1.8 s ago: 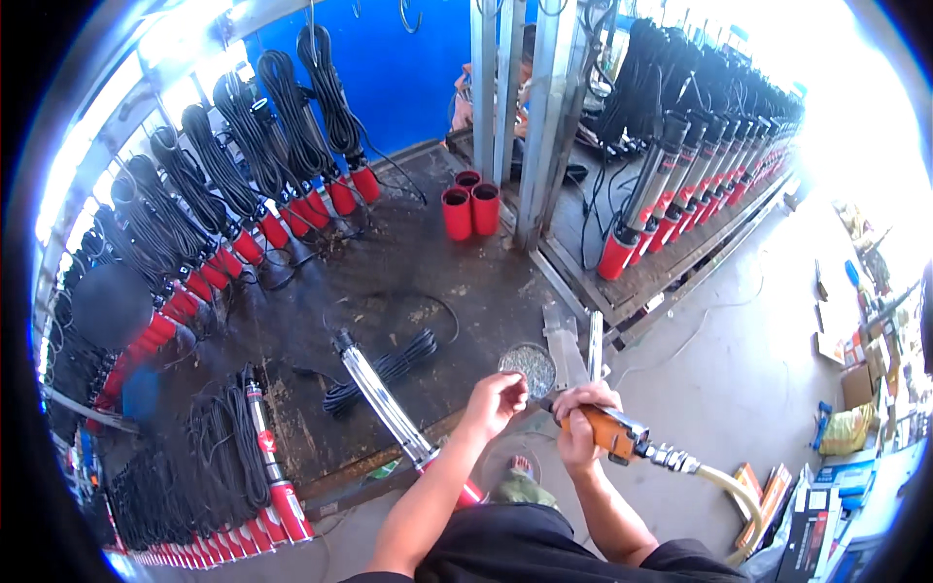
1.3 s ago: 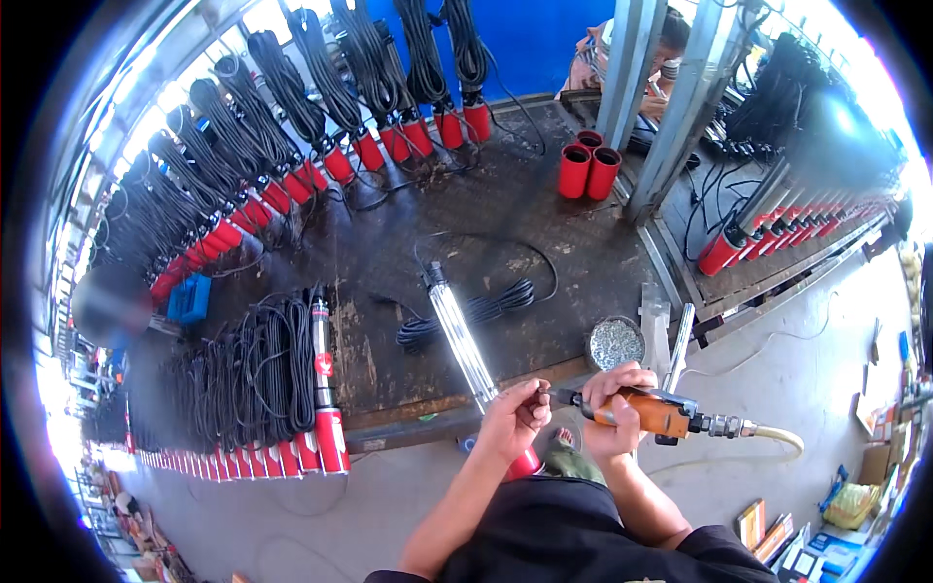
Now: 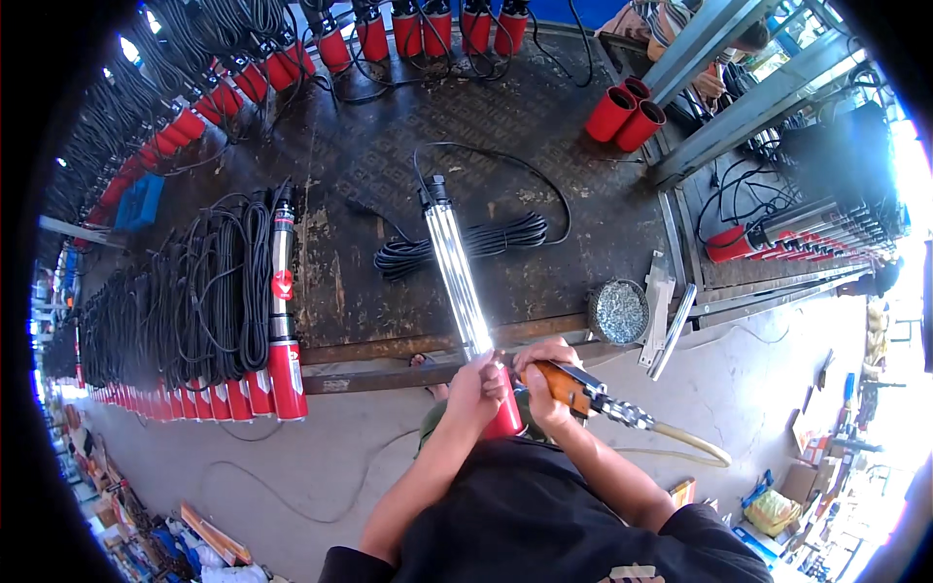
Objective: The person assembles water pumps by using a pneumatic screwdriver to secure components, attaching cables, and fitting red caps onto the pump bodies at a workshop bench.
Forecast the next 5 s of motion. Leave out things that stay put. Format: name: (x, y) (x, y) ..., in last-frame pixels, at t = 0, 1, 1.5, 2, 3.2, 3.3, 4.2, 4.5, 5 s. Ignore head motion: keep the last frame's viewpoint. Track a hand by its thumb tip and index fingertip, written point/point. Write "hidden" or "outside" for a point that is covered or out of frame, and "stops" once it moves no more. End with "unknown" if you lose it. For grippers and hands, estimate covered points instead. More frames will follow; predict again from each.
orange pneumatic screwdriver: (566, 386) (565, 332) (552, 338) (562, 358) (556, 335) (550, 344) (581, 359) (546, 320) (553, 320)
steel pump with red cap: (469, 313) (469, 312) (470, 313) (474, 316) (478, 307) (478, 309) (454, 314) (416, 309) (309, 292)
left hand: (489, 351)/(499, 353) (447, 358)/(452, 358) (460, 352)/(471, 357) (476, 352)/(482, 352) (488, 344)/(496, 352) (489, 350)/(490, 359) (490, 341)/(442, 332) (449, 342)/(405, 325) (346, 311)/(313, 294)
right hand: (531, 366)/(537, 355) (535, 320)/(544, 312) (522, 325)/(528, 318) (528, 339)/(531, 325) (531, 322)/(536, 309) (526, 328)/(531, 315) (592, 339)/(554, 342) (561, 303)/(530, 311) (495, 267)/(497, 235)

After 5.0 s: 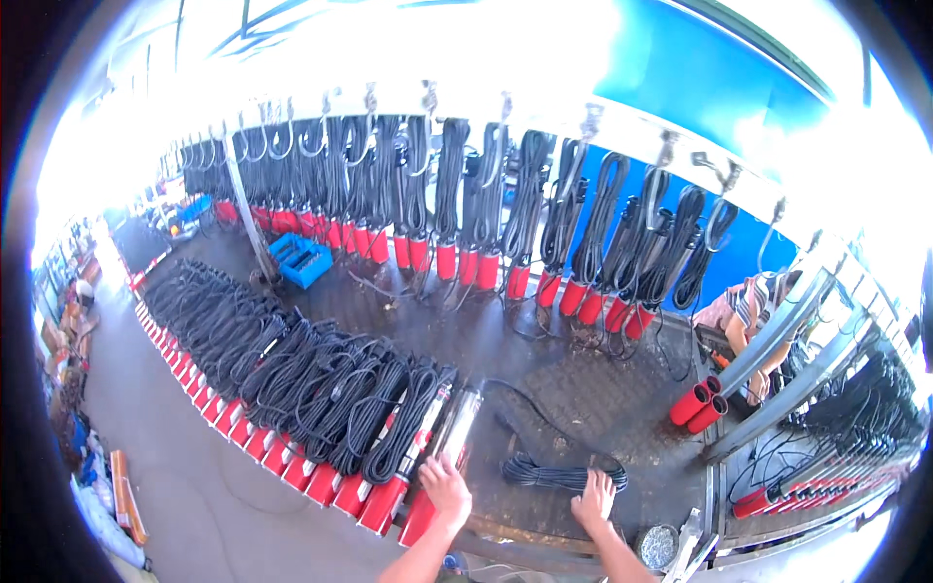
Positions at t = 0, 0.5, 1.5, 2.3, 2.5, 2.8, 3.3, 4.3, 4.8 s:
coiled black cable: (563, 477) (562, 463) hidden hidden hidden hidden hidden (437, 432) (437, 432)
steel pump with red cap: hidden hidden (799, 483) (800, 472) (786, 475) (803, 468) (746, 500) (552, 548) (531, 535)
coiled black cable: hidden hidden hidden (860, 387) (860, 387) (860, 387) (864, 387) (553, 457) (553, 457)
narrow metal channel strip: hidden hidden hidden outside outside hidden hidden (602, 487) hidden
left hand: (460, 481)/(443, 456) (479, 490)/(469, 476) (560, 497)/(556, 492) (840, 441)/(839, 425) (826, 432)/(820, 424) (845, 448)/(852, 429) (805, 490)/(810, 466) outside outside
right hand: (581, 497)/(592, 476) (591, 483)/(589, 468) (653, 539)/(660, 534) outside outside (766, 529)/(768, 524) (845, 401)/(850, 407) (612, 462)/(610, 462) (551, 461)/(539, 477)

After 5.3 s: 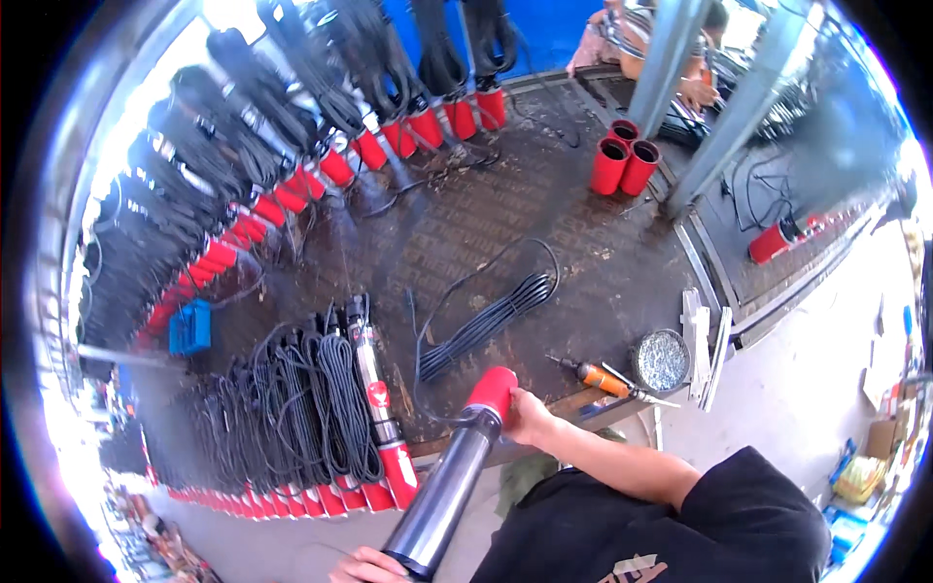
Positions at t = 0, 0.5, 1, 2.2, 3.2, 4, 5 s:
steel pump with red cap: (452, 481) (499, 494) (401, 471) (396, 464) (393, 464) (393, 459) (388, 464)
left hand: outside outside (257, 545)/(257, 517) (230, 523)/(235, 504) (230, 520)/(233, 493) (228, 517)/(232, 489) (218, 511)/(226, 492)
right hand: (510, 380)/(492, 387) (517, 396)/(497, 419) (508, 428)/(531, 420) (513, 415)/(518, 412) (514, 407)/(515, 411) (514, 399)/(515, 410) (503, 414)/(515, 410)

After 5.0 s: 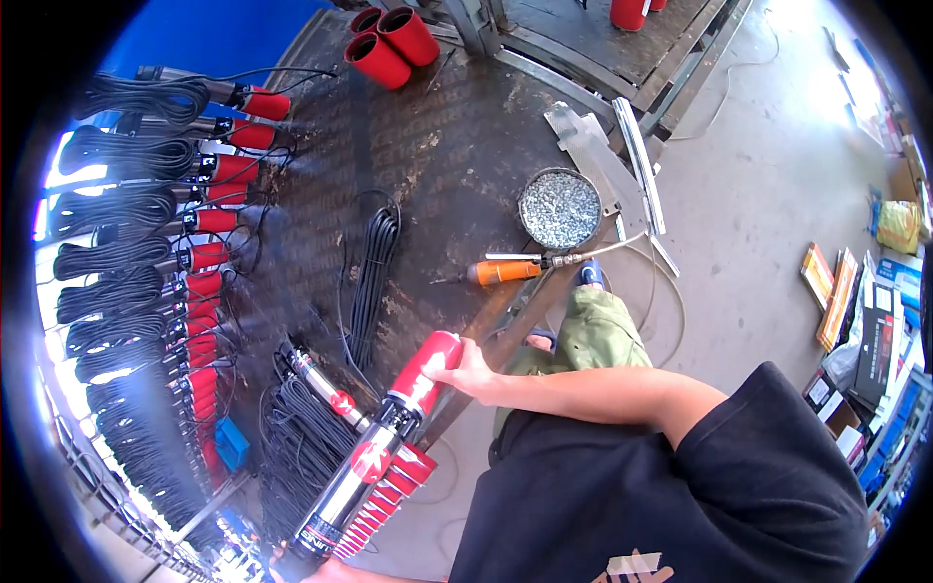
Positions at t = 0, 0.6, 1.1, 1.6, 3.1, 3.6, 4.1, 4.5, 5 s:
steel pump with red cap: (370, 459) (379, 467) (390, 459) (471, 461) (508, 462) (513, 464) (520, 457) (534, 433) (476, 389)
left hand: (269, 570)/(267, 554) (300, 570)/(297, 556) outside/(301, 571) outside (452, 416)/(453, 400) (483, 441)/(460, 405) (482, 427)/(462, 403) (501, 417)/(468, 395) (494, 395)/(451, 384)
right hand: (428, 362)/(454, 342) (442, 371)/(453, 365) (461, 360)/(470, 375) (478, 340)/(475, 366) (499, 376)/(487, 364) (520, 406)/(486, 386) (526, 397)/(489, 386) (513, 369)/(506, 362) (487, 397)/(446, 400)

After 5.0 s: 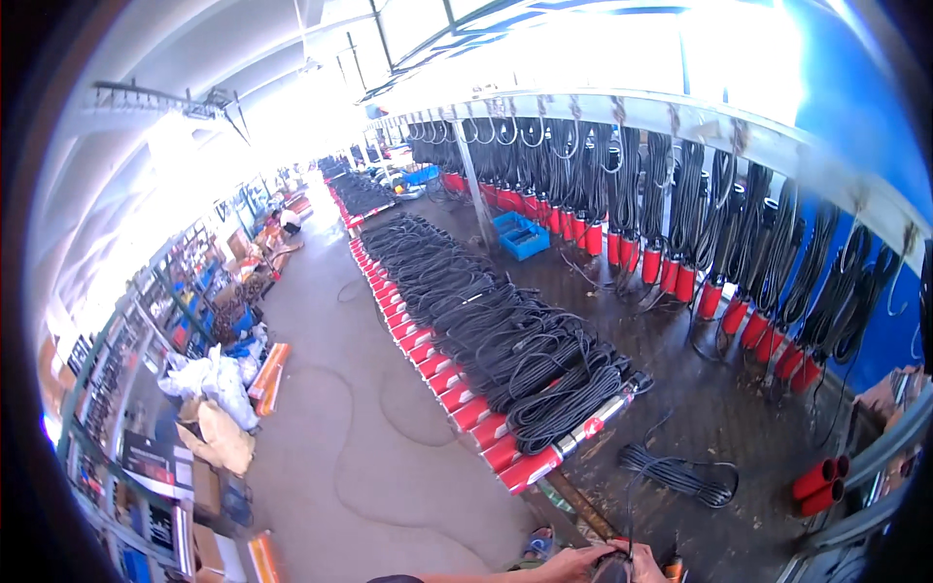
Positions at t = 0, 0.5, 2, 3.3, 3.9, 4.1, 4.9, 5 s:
orange pneumatic screwdriver: (674, 568) (674, 568) (674, 568) (674, 568) (674, 568) outside (708, 534) (721, 508)
steel pump with red cap: (615, 566) (665, 481) (674, 497) (672, 508) (668, 504) (670, 504) (681, 499) (667, 509)
left hand: (599, 573)/(615, 544) (652, 489)/(643, 496) (638, 547)/(640, 521) (647, 540)/(641, 520) (643, 538)/(641, 522) (643, 537)/(641, 522) (642, 534)/(646, 515) (643, 531)/(647, 512)
right hand: (613, 575)/(620, 548) (645, 501)/(650, 493) (645, 527)/(650, 522) (689, 577)/(689, 581) (655, 531)/(654, 532) (669, 553)/(656, 552) (695, 502)/(706, 499) (698, 472)/(721, 477)

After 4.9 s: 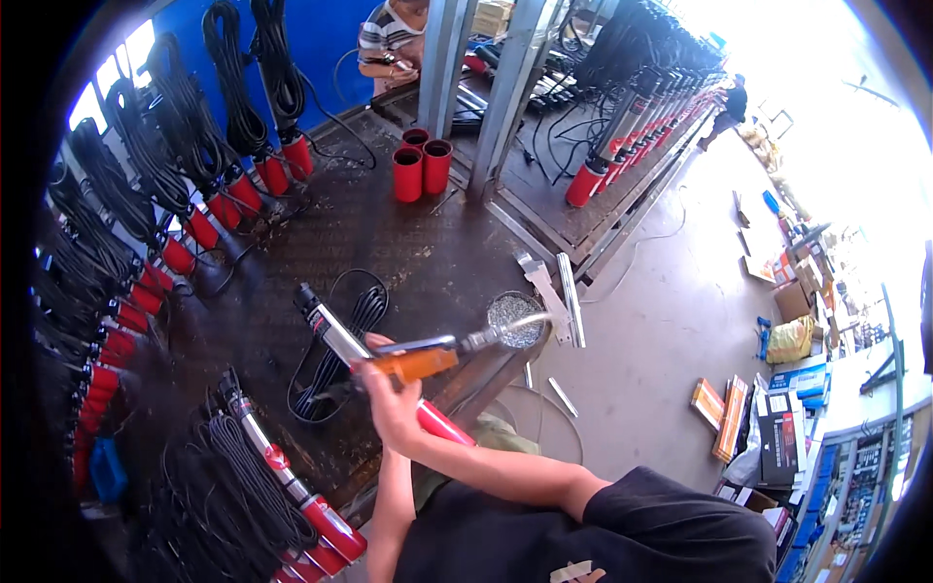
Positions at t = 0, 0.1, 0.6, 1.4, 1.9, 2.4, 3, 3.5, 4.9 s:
orange pneumatic screwdriver: (413, 361) (375, 356) (406, 358) (434, 339) (434, 341) (436, 347) (437, 344) (605, 379) (518, 364)
steel pump with red cap: (364, 359) (374, 377) (374, 374) (370, 375) (369, 375) (372, 373) (369, 375) stops
perforated metal band: (390, 398) (390, 398) (390, 399) (386, 399) (385, 398) (388, 396) (401, 397) (414, 399) hidden
left hand: (404, 395)/(382, 385) (401, 394)/(379, 385) (411, 392)/(389, 386) (412, 394)/(389, 391) (412, 394)/(389, 391) (412, 392)/(388, 392) (402, 394)/(383, 392) (505, 334)/(503, 329) (406, 385)/(415, 388)
right hand: (366, 364)/(367, 343) (323, 367)/(338, 330) (376, 361)/(364, 331) (411, 345)/(411, 335) (411, 346)/(411, 337) (413, 355)/(413, 343) (402, 360)/(401, 355) (574, 362)/(579, 358) (482, 350)/(482, 338)

